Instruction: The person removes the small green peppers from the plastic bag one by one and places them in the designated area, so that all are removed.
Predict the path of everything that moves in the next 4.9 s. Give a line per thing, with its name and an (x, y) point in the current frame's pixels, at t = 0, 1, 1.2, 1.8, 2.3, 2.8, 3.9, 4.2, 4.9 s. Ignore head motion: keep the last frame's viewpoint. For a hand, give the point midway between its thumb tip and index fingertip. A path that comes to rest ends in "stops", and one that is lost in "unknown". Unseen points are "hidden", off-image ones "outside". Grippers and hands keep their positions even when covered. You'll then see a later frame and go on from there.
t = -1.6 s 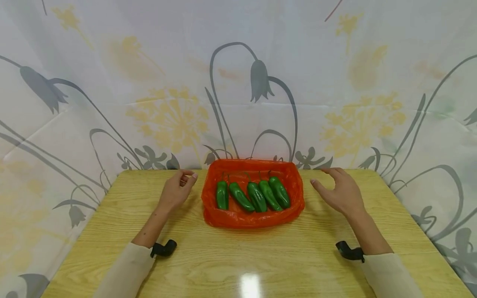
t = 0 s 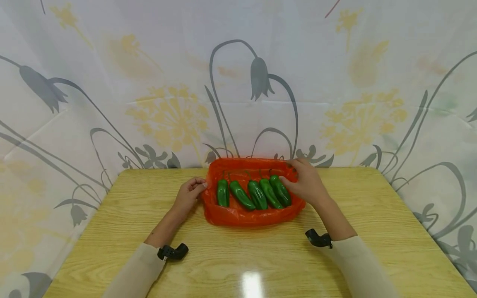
small green pepper: (281, 190) (279, 188) (279, 188) (278, 186) (276, 184) (280, 175) (307, 173) (312, 174) (315, 181)
right hand: (284, 170) (278, 180) (276, 181) (278, 181) (275, 180) (281, 171) (307, 165) (311, 166) (315, 171)

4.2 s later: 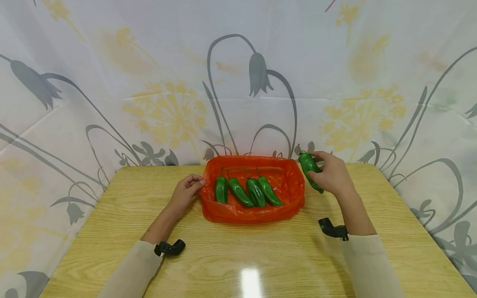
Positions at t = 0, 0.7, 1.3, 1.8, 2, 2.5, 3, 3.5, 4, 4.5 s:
small green pepper: (311, 171) (313, 178) (314, 182) (312, 184) stops
right hand: (310, 163) (314, 169) (314, 173) (312, 175) (313, 176) (313, 175) (314, 168) (308, 166) (299, 168) (279, 175)

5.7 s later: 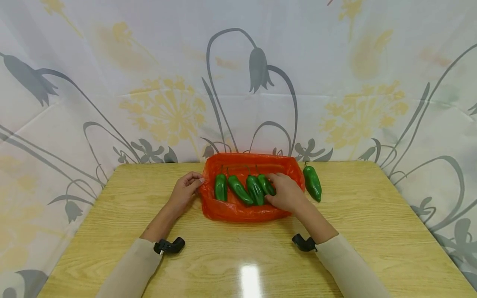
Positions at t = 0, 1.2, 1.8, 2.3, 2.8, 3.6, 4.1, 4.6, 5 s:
small green pepper: (267, 186) (269, 180) (277, 172) (286, 166) (299, 163) (316, 166) (324, 170) (327, 175) (326, 179)
right hand: (268, 186) (272, 181) (280, 172) (289, 167) (301, 162) (317, 164) (324, 166) (328, 170) (328, 172)

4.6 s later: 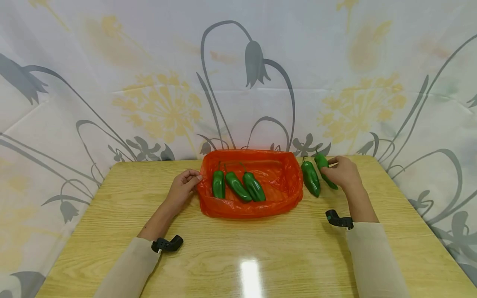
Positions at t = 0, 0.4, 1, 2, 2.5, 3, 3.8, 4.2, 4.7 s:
right hand: (326, 166) (326, 168) (328, 171) (332, 170) (329, 171) (324, 161) (294, 160) (283, 163) (269, 172)

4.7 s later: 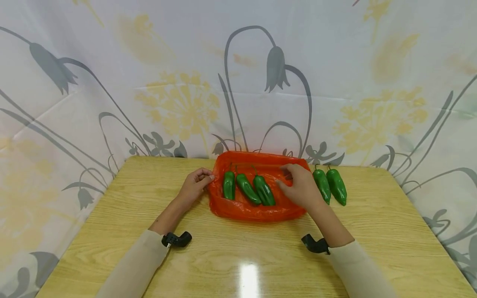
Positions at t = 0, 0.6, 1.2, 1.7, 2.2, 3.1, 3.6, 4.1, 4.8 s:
small green pepper: (264, 190) (264, 190) (263, 190) (262, 189) (262, 189) (265, 187) (267, 185) (267, 183) (277, 172)
right hand: (281, 176) (270, 185) (267, 191) (269, 189) (268, 188) (269, 190) (271, 188) (271, 185) (281, 177)

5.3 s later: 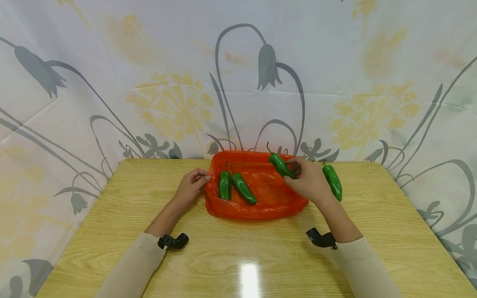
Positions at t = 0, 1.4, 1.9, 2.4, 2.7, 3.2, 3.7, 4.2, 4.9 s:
small green pepper: (282, 166) (316, 161) (327, 162) (338, 167) (345, 170) (350, 179) (348, 181) stops
right hand: (287, 171) (318, 164) (330, 164) (343, 167) (350, 170) (356, 178) (353, 181) (353, 180) (355, 174)

